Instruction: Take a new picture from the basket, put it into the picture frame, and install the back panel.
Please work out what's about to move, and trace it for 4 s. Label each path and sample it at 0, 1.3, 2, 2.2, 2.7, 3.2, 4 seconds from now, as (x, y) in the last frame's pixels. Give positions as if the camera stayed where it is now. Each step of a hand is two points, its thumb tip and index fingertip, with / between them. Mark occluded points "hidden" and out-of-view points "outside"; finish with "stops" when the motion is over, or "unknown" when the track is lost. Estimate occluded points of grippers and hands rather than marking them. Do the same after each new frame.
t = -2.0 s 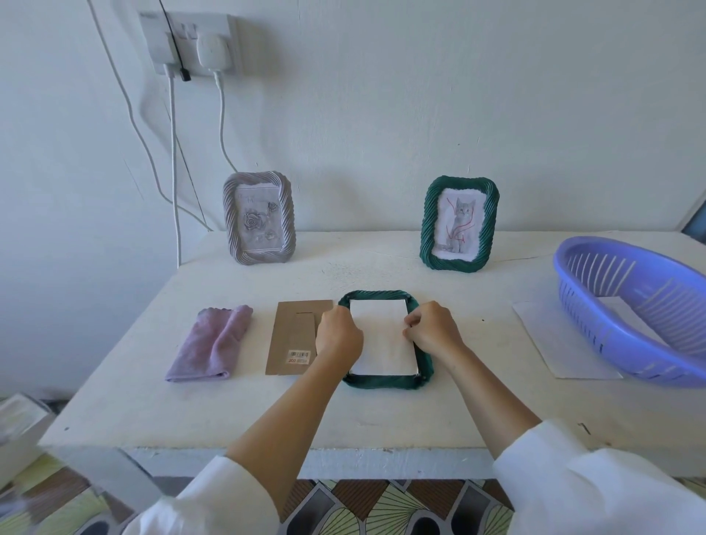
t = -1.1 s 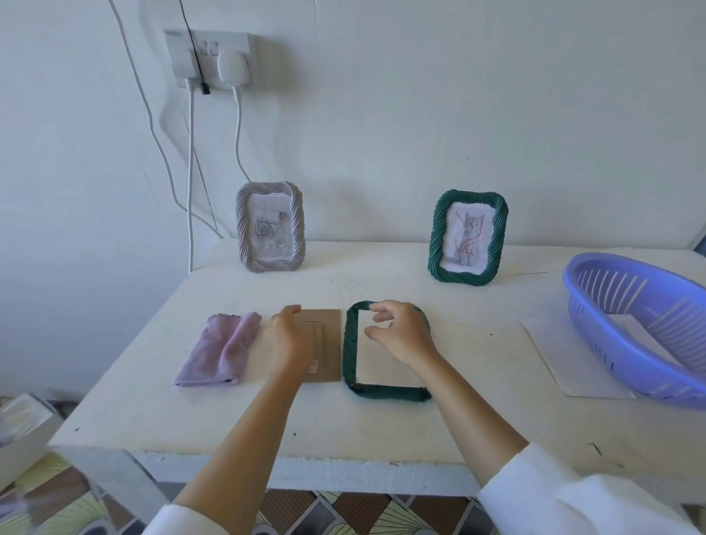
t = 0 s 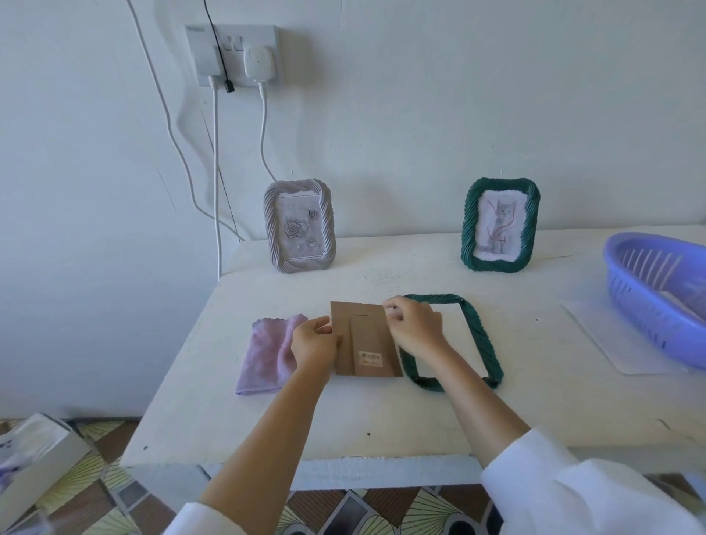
brown cardboard back panel: (364, 339) (438, 339) (445, 340) stops
left hand: (332, 340)/(327, 321) (401, 332)/(404, 316) (406, 338)/(420, 344) (405, 340)/(423, 343) (403, 337)/(409, 320) (408, 352)/(413, 333) (397, 311)/(397, 300)
right hand: (394, 314)/(382, 303) (466, 335)/(461, 324) (467, 334)/(463, 323) (467, 331)/(462, 320) (468, 350)/(462, 320) (472, 361)/(461, 320) (472, 310)/(467, 296)

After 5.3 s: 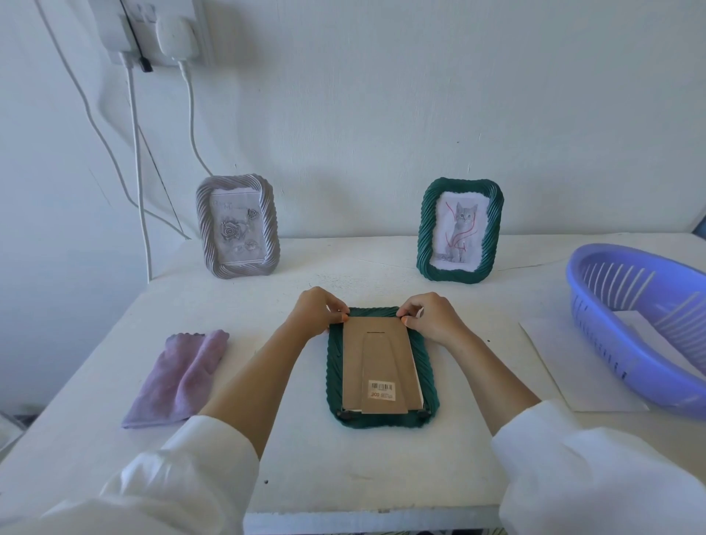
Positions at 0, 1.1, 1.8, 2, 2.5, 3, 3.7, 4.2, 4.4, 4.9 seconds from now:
green rope-textured picture frame: (382, 367) (382, 367) (382, 367) (382, 367) (382, 367) (382, 367) (382, 363) (440, 321) (422, 352) (375, 367)
brown cardboard back panel: (381, 364) (381, 364) (381, 364) (381, 364) (381, 364) (381, 364) (381, 364) (437, 325) (419, 360) hidden
left hand: (346, 316)/(346, 310) (342, 317)/(348, 315) (357, 409)/(355, 396) (356, 412)/(354, 396) (353, 397)/(350, 400) (350, 396)/(347, 401) (331, 368)/(334, 344) (379, 318)/(373, 306) (375, 285)/(380, 286) (329, 334)/(335, 339)
right hand: (407, 319)/(398, 317) (403, 321)/(400, 316) (418, 411)/(411, 388) (419, 417)/(411, 392) (422, 408)/(416, 395) (422, 405)/(416, 393) (425, 361)/(422, 343) (479, 285)/(480, 281) (430, 300)/(430, 314) (403, 354)/(402, 331)

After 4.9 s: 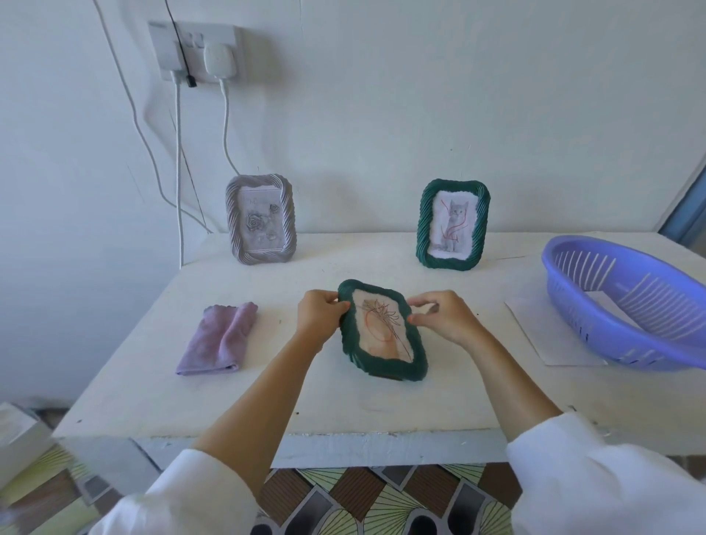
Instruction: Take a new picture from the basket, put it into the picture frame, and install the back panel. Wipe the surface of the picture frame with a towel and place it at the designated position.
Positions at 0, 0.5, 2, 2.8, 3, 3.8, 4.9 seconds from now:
folded purple towel: (218, 339) (218, 339) (220, 336) (426, 304) (434, 296) (381, 350) (396, 328)
left hand: (344, 304)/(350, 306) (336, 317)/(339, 324) (240, 323)/(226, 316) (428, 282)/(430, 290) (374, 295)/(370, 276) (342, 322)/(343, 298) (342, 322)/(343, 299)
right hand: (406, 319)/(405, 302) (404, 342)/(406, 322) (410, 326)/(413, 306) (402, 332)/(423, 318) (431, 276)/(431, 265) (385, 356)/(368, 340) (381, 316)/(370, 299)

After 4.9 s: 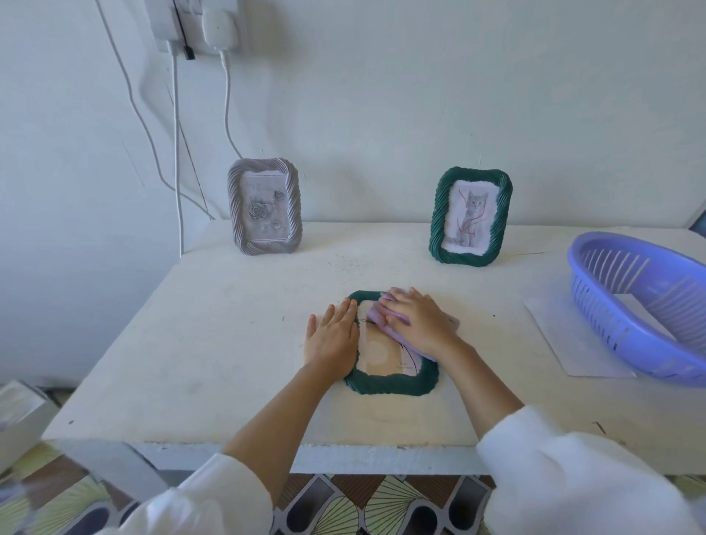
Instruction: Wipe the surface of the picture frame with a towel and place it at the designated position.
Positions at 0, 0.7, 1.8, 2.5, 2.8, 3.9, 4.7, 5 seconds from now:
green rope-textured picture frame: (390, 343) (390, 343) (390, 343) (391, 328) (387, 310) (364, 220) (362, 213) (363, 214)
flower picture print: (387, 341) (387, 341) (387, 341) (391, 324) (389, 308) (363, 216) stops
folded purple towel: (406, 327) (429, 304) (221, 336) stops
left hand: (349, 321)/(350, 296) (364, 294)/(358, 279) (249, 306)/(225, 291) (359, 317)/(347, 293) (360, 308)/(343, 271) (346, 232)/(332, 192) stops
right hand: (391, 315)/(379, 296) (429, 277)/(416, 272) (421, 319)/(420, 299) (422, 322)/(429, 290) (422, 312)/(431, 279) (388, 236)/(398, 194) (381, 233)/(393, 192) (382, 235)/(396, 198)

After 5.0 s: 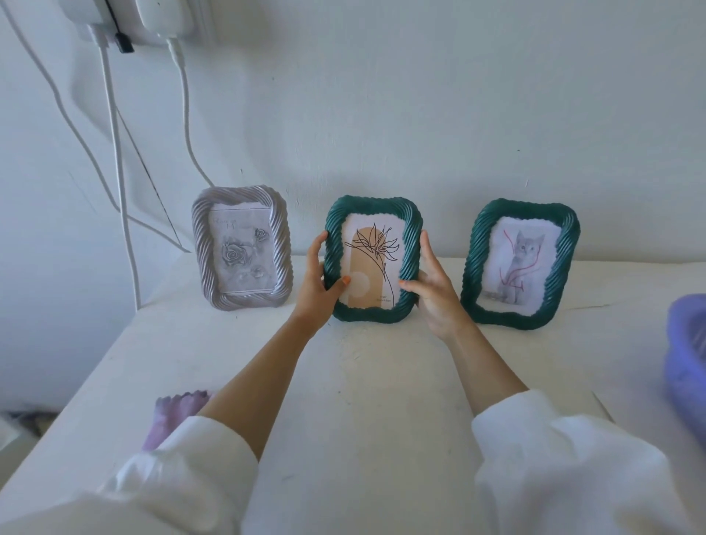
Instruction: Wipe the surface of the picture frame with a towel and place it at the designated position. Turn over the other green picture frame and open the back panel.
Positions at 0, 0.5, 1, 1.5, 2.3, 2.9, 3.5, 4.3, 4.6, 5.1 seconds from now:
green frame with cat picture: (520, 264) (520, 264) (520, 264) (517, 269) (549, 443) (443, 516) (418, 484) stops
left hand: (345, 279)/(326, 235) (333, 277)/(318, 231) (463, 278)/(461, 253) (468, 295)/(459, 255) (448, 373)/(438, 348) (375, 439)/(385, 440) (341, 446)/(357, 447) (384, 414)/(383, 390) (363, 373)/(367, 368) (368, 382)/(367, 377)
right hand: (397, 287)/(416, 235) (413, 279)/(438, 230) (563, 280)/(577, 249) (554, 290)/(566, 259) (557, 402)/(549, 343) (414, 485)/(386, 465) (433, 487)/(436, 427) (439, 444)/(439, 399) (447, 396)/(438, 388) (444, 394)/(443, 392)

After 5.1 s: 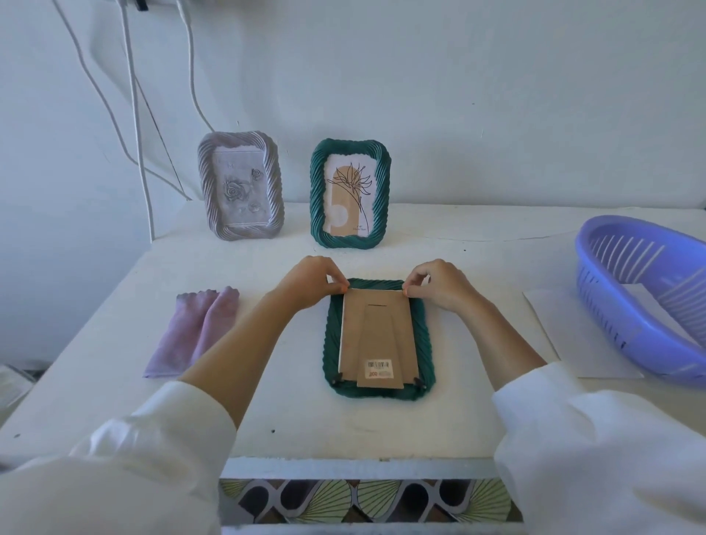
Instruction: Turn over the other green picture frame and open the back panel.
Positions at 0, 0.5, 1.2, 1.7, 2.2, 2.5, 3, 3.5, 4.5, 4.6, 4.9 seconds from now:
left hand: (345, 286)/(345, 285) (350, 281)/(343, 284) (342, 273)/(335, 274) (342, 362)/(338, 363) (339, 371)/(342, 366) (339, 372)/(342, 369) (339, 373)/(345, 367) (338, 376)/(346, 377) (339, 311)/(343, 308) stops
right hand: (404, 292)/(405, 292) (400, 286)/(407, 290) (404, 283)/(411, 280) (415, 373)/(420, 367) (418, 382)/(417, 375) (418, 380)/(415, 376) (418, 379)/(413, 380) (419, 381)/(410, 388) (413, 319)/(411, 310) stops

